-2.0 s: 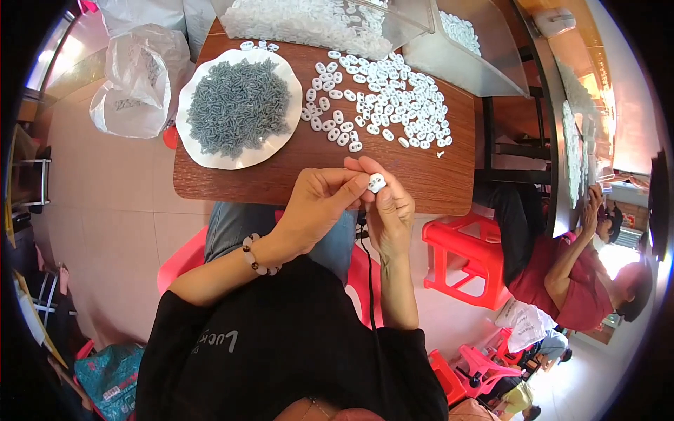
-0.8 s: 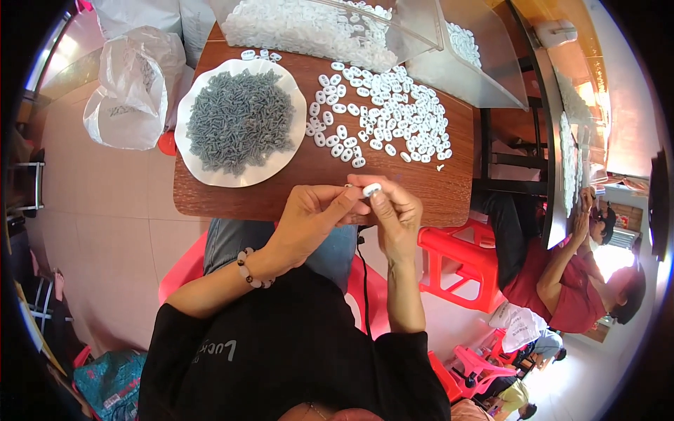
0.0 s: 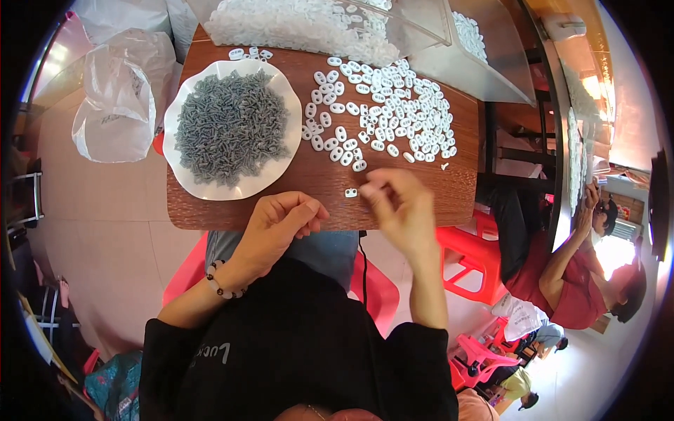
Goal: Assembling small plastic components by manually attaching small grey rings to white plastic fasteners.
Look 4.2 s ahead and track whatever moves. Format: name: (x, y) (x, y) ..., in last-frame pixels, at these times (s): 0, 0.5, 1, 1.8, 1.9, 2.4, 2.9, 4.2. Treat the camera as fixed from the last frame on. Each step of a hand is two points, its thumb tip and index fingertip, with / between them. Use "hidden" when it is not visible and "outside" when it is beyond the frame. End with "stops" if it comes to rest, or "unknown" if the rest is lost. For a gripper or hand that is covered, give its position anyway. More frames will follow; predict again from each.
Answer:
small white two-hole insert: (351, 193) (350, 203) (351, 242) (343, 220) (343, 219) (355, 213) (351, 212) (342, 201)
left hand: (314, 203)/(324, 220) (330, 212)/(336, 219) (347, 247)/(342, 240) (337, 221)/(337, 218) (338, 220)/(337, 220) (304, 184)/(301, 180) (256, 138)/(255, 131) (246, 118)/(254, 110)
right hand: (368, 189)/(375, 181) (355, 203)/(362, 199) (356, 237)/(357, 225) (344, 228)/(347, 224) (343, 225)/(347, 220) (356, 215)/(359, 216) (354, 215)/(355, 213) (346, 203)/(347, 203)

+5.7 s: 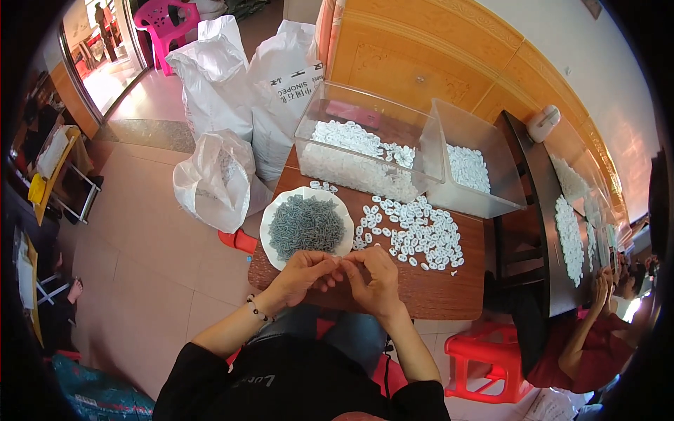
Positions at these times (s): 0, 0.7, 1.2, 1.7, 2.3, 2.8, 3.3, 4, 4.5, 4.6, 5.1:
small white two-hole insert: (340, 260) (348, 271) (368, 266) (370, 284) (367, 289) (363, 288) (375, 287) (377, 291) (412, 293) (416, 295) (409, 294)
small grey spring: hidden hidden hidden hidden (362, 290) (366, 289) (370, 288) (392, 291) (407, 292) (410, 294) (403, 294)
left hand: (334, 259)/(339, 268) (341, 269)/(345, 276) (351, 270)/(355, 275) (358, 287)/(357, 287) (358, 290)/(359, 290) (357, 290)/(357, 292) (361, 280)/(367, 288) (372, 291)/(373, 291) (387, 281)/(385, 272) (390, 277)/(388, 267) (384, 277)/(380, 278)
right hand: (348, 262)/(350, 260) (355, 277)/(356, 272) (370, 272)/(370, 260) (374, 287)/(371, 286) (371, 290)/(368, 293) (367, 291)/(364, 294) (379, 289)/(375, 293) (380, 293)/(374, 297) (416, 294)/(411, 295) (420, 296)/(415, 296) (414, 296)/(409, 294)

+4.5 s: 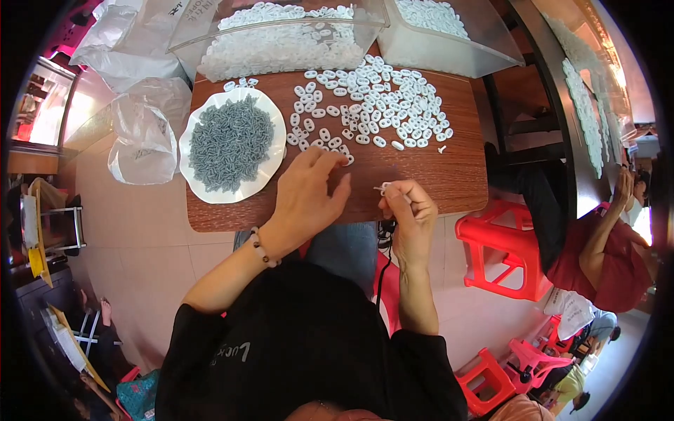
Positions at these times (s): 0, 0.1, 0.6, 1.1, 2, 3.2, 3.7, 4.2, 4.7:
small white two-hole insert: (385, 188) (391, 190) (381, 190) (369, 192) (359, 195) (356, 216) (358, 217) (356, 218) (352, 219)
white oval plastic fastener: (348, 160) (348, 160) (345, 173) (354, 206) (348, 215) (339, 216) stops
small grey spring: (377, 188) (383, 190) (373, 191) (361, 193) (351, 195) (349, 218) (350, 218) (349, 217) (345, 218)
left hand: (348, 177)/(342, 165) (353, 170)/(347, 157) (343, 172)/(339, 174) (352, 199)/(356, 195) (343, 214)/(349, 208) (328, 212)/(335, 213) stops
right hand: (391, 189)/(385, 191) (397, 191)/(390, 191) (388, 191)/(381, 190) (378, 192)/(370, 190) (367, 199)/(362, 192) (364, 212)/(366, 222) (365, 213)/(368, 224) (363, 215)/(367, 224) (357, 215)/(359, 221)

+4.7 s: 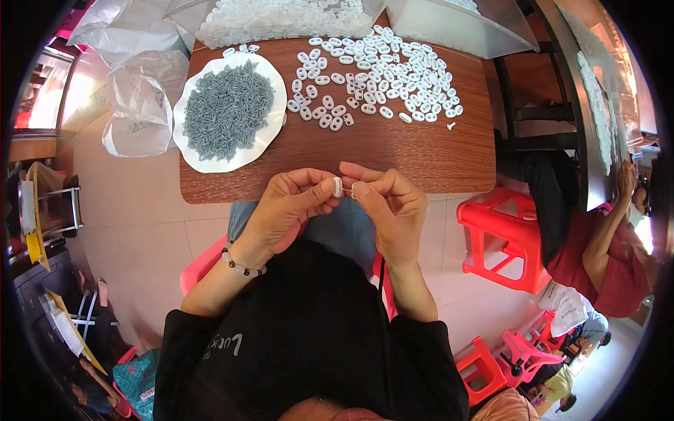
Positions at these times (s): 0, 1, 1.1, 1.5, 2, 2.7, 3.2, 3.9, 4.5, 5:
small white two-hole insert: (354, 192) (352, 220) (354, 222) (353, 223) (352, 231) (353, 249) (364, 187) (384, 169) (367, 168) (354, 159)
white oval plastic fastener: (337, 186) (344, 215) (346, 217) (347, 219) (347, 229) (350, 248) (361, 186) (381, 168) (363, 167) (351, 160)
left hand: (328, 183)/(337, 184) (336, 210)/(345, 209) (336, 213)/(345, 214) (339, 215)/(345, 220) (341, 227)/(349, 225) (345, 245)/(352, 239) (352, 182)/(364, 192) (367, 158)/(382, 173) (351, 157)/(364, 174) (341, 150)/(352, 169)
right hand: (360, 187)/(362, 194) (354, 227)/(334, 189) (354, 234)/(334, 190) (357, 238)/(332, 198) (347, 250)/(331, 207) (340, 268)/(334, 228) (367, 197)/(346, 170) (404, 164)/(377, 144) (379, 163)/(364, 151) (354, 172)/(350, 147)

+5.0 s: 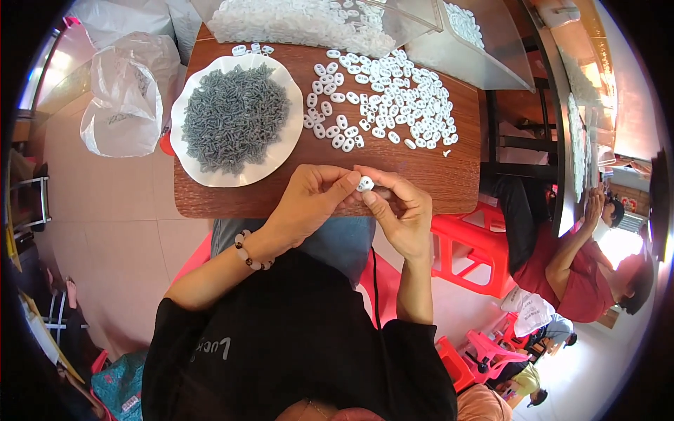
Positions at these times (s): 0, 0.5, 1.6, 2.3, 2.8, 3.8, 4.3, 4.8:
white oval plastic fastener: (364, 184) (365, 181) (510, 45) hidden hidden hidden hidden hidden
small white two-hole insert: (359, 141) (359, 141) (359, 141) (359, 141) (359, 141) (344, 189) (345, 196) (375, 188)
left hand: (359, 176)/(364, 193) (362, 170)/(362, 181) (351, 191)/(354, 206) (342, 198)/(344, 215) (333, 187)/(340, 184) (346, 193)/(344, 193) (343, 199)/(340, 200) (358, 181)/(357, 172)
right hand: (365, 195)/(364, 171) (362, 192)/(369, 170) (510, 52)/(517, 45) (371, 133)/(371, 120) (371, 134)/(371, 124) (354, 199)/(354, 181) (352, 201)/(354, 187) (379, 187)/(376, 189)

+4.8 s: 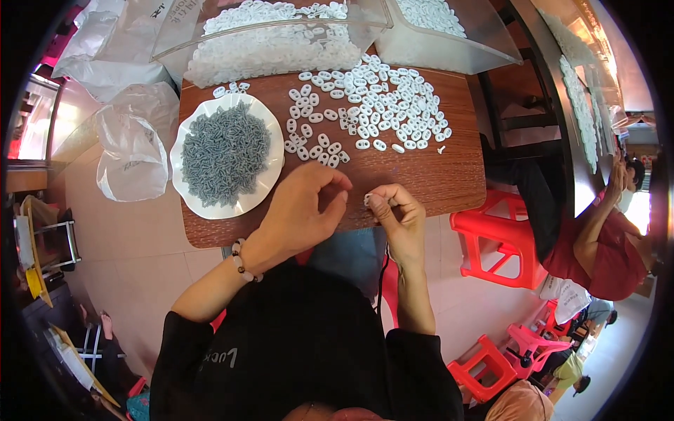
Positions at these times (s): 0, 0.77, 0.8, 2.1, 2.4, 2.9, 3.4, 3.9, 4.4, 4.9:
small white two-hole insert: (369, 199) (368, 199) (368, 199) (367, 194) (368, 195) (367, 194) (369, 192) (291, 180) (253, 171) (254, 168)
left hand: (344, 196)/(343, 187) (354, 123)/(347, 115) (354, 127)/(346, 118) (290, 101)/(292, 96) (246, 150)/(243, 135) (241, 141)/(237, 136) (228, 136)/(231, 136) (232, 159)/(237, 158) (241, 173)/(246, 176) (244, 167)/(248, 173)
right hand: (370, 198)/(368, 200) (373, 197)/(371, 198) (372, 197)/(371, 198) (370, 194)/(369, 194) (373, 194)/(371, 195) (371, 191)/(370, 193) (373, 189)/(372, 193) (298, 177)/(289, 172) (259, 173)/(257, 169) (258, 171)/(259, 172)

